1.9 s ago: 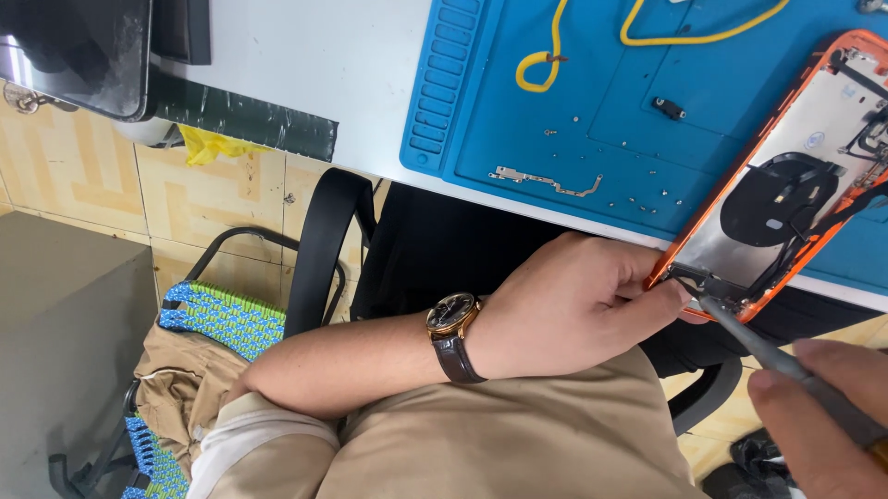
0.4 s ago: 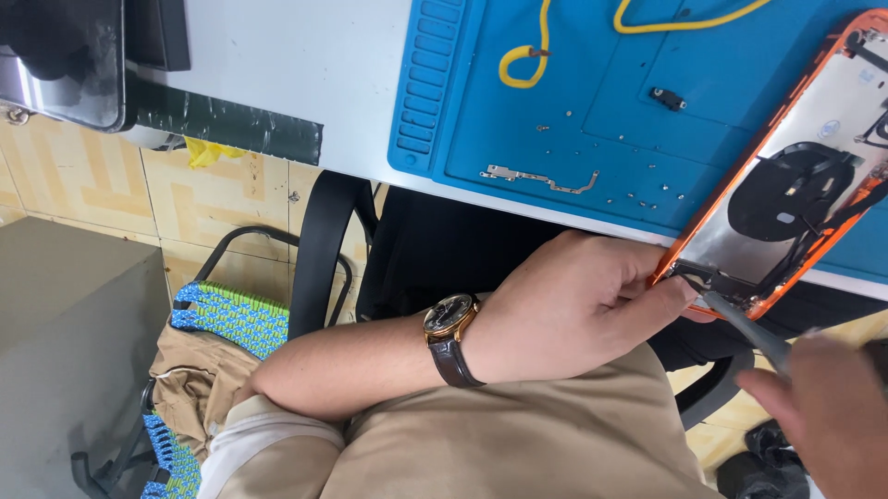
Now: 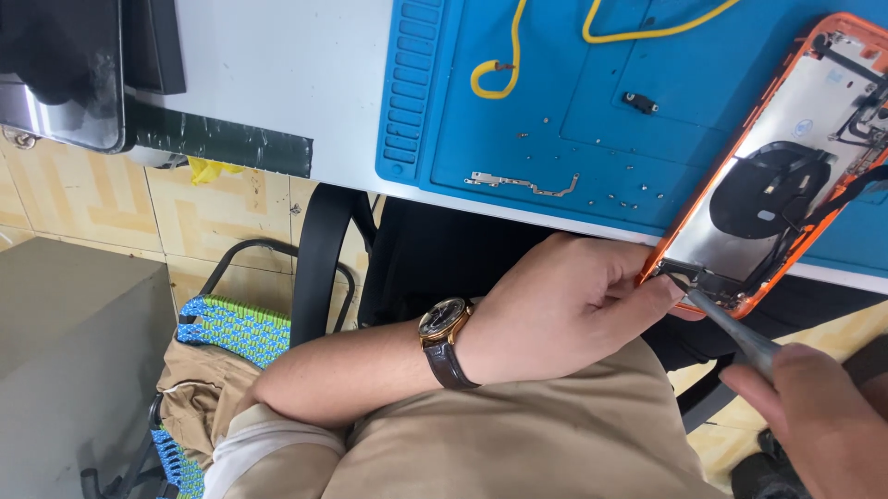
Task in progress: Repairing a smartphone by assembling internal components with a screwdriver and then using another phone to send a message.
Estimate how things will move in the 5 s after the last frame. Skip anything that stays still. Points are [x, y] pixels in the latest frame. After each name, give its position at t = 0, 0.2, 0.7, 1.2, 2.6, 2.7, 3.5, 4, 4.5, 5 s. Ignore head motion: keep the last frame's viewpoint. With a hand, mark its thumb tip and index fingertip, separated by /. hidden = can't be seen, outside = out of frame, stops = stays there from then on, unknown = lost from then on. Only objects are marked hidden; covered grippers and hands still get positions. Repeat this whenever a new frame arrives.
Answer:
orange phone housing: [773, 176] [785, 183] [772, 182] [772, 184] [769, 185] [768, 185] [767, 188] stops
grey and yellow screwdriver: [780, 366] [777, 367] [766, 372] [736, 378] [781, 350] [781, 351] [719, 392] [703, 390] [745, 390] [746, 391]
left hand: [671, 283]/[688, 311] [683, 289]/[689, 317] [689, 279]/[644, 318] [693, 275]/[624, 311] [687, 270]/[640, 318] [686, 271]/[640, 318] [680, 272]/[636, 319] [676, 272]/[639, 319] [680, 273]/[614, 313] [677, 271]/[614, 312]

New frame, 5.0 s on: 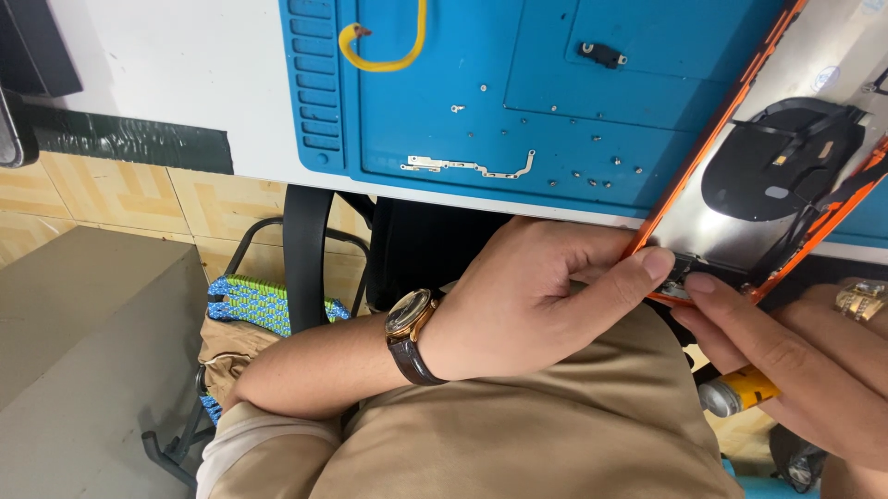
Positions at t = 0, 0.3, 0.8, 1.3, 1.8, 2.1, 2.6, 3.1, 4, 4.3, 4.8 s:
orange phone housing: [783, 146] [787, 146] [788, 146] [786, 150] [785, 152] [795, 150] [810, 150] [806, 150] [804, 154] stops
grey and yellow screwdriver: [758, 385] [759, 389] [753, 384] [727, 383] [779, 396] [824, 316] [842, 302] [824, 310] [810, 303] [816, 304] [809, 299]
left hand: [657, 257]/[587, 305] [658, 261]/[596, 305] [656, 262]/[585, 302] [659, 258]/[588, 303] [661, 261]/[595, 307] [654, 260]/[592, 304] [640, 259]/[585, 300] [648, 258]/[607, 305] [650, 259]/[616, 309] [648, 259]/[612, 307] [648, 260]/[595, 303]
right hand: [688, 309]/[698, 272] [685, 310]/[698, 272] [690, 312]/[698, 273] [694, 321]/[687, 266] [714, 334]/[691, 274] [717, 294]/[719, 270] [722, 285]/[732, 265] [713, 288]/[725, 275] [706, 282]/[724, 293] [709, 292]/[730, 291] [705, 289]/[726, 300]

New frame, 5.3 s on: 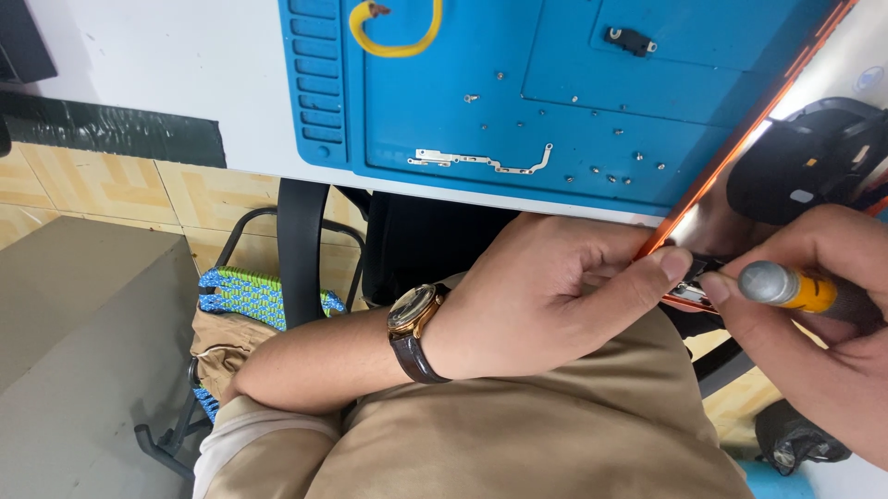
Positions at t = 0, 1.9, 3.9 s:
orange phone housing: [809, 151] [846, 201] [846, 201]
left hand: [671, 261]/[621, 308] [496, 178]/[495, 225] unknown

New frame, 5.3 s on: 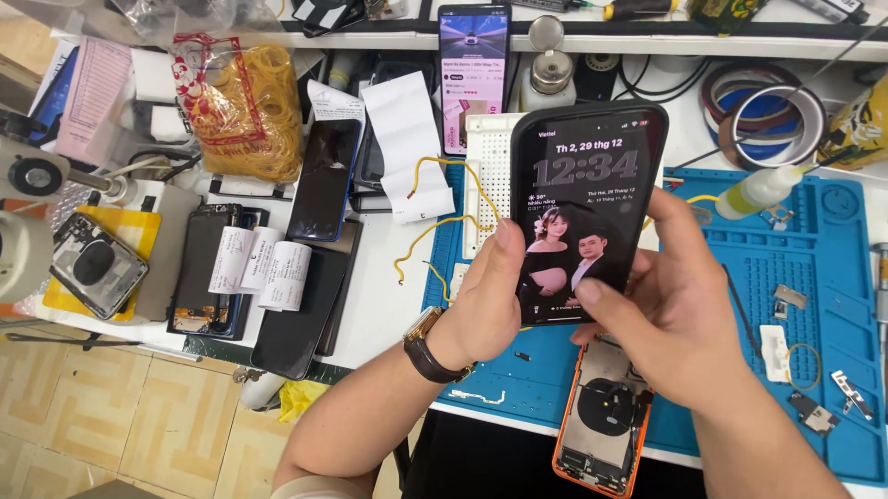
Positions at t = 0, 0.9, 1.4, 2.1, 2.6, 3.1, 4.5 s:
smartphone in a black case: [584, 215] [601, 214] [606, 216] [602, 221] [616, 222] [606, 218] [627, 214]
left hand: [508, 221]/[591, 213] [523, 211]/[527, 139] [525, 219]/[535, 149] [533, 236]/[532, 157] [579, 285]/[547, 132] [537, 239]/[528, 149] [552, 283]/[535, 159]
right hand: [579, 285]/[617, 186] [572, 312]/[631, 168] [585, 310]/[631, 166] [607, 289]/[655, 156] [617, 284]/[664, 157] [606, 289]/[676, 160] [586, 307]/[722, 150]

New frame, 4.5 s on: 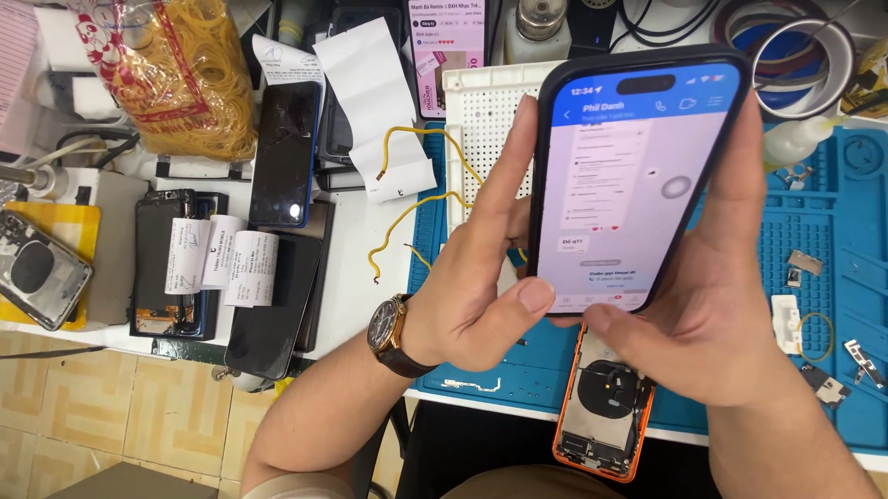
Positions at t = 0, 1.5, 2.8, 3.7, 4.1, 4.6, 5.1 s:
left hand: [545, 286]/[520, 128] [570, 265]/[504, 139] [539, 285]/[498, 148] [577, 302]/[529, 146] [575, 294]/[519, 147] [577, 298]/[521, 142] [574, 295]/[514, 138]
right hand: [584, 303]/[753, 107] [606, 286]/[724, 115] [603, 300]/[723, 120] [677, 244]/[744, 123] [644, 264]/[740, 115] [621, 290]/[737, 112] [629, 301]/[739, 113]

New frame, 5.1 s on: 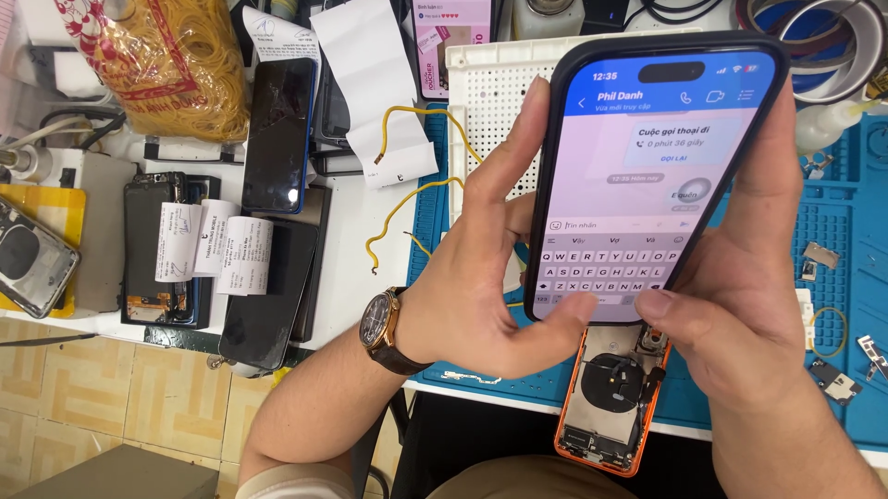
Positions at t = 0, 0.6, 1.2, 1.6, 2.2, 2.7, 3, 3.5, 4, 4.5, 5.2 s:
left hand: [587, 291]/[527, 120] [573, 288]/[532, 130] [561, 296]/[527, 126] [580, 286]/[538, 131] [563, 283]/[532, 123] [578, 295]/[536, 136] [561, 282]/[525, 129] [557, 264]/[521, 124] [566, 295]/[528, 135] [564, 277]/[519, 126] [561, 273]/[516, 120]
right hand: [645, 298]/[777, 94] [662, 285]/[772, 84] [606, 297]/[779, 97] [633, 261]/[783, 93] [634, 285]/[783, 92] [708, 240]/[778, 91] [656, 273]/[772, 93] [648, 285]/[775, 90] [705, 242]/[783, 97] [646, 276]/[776, 102] [632, 277]/[772, 94]

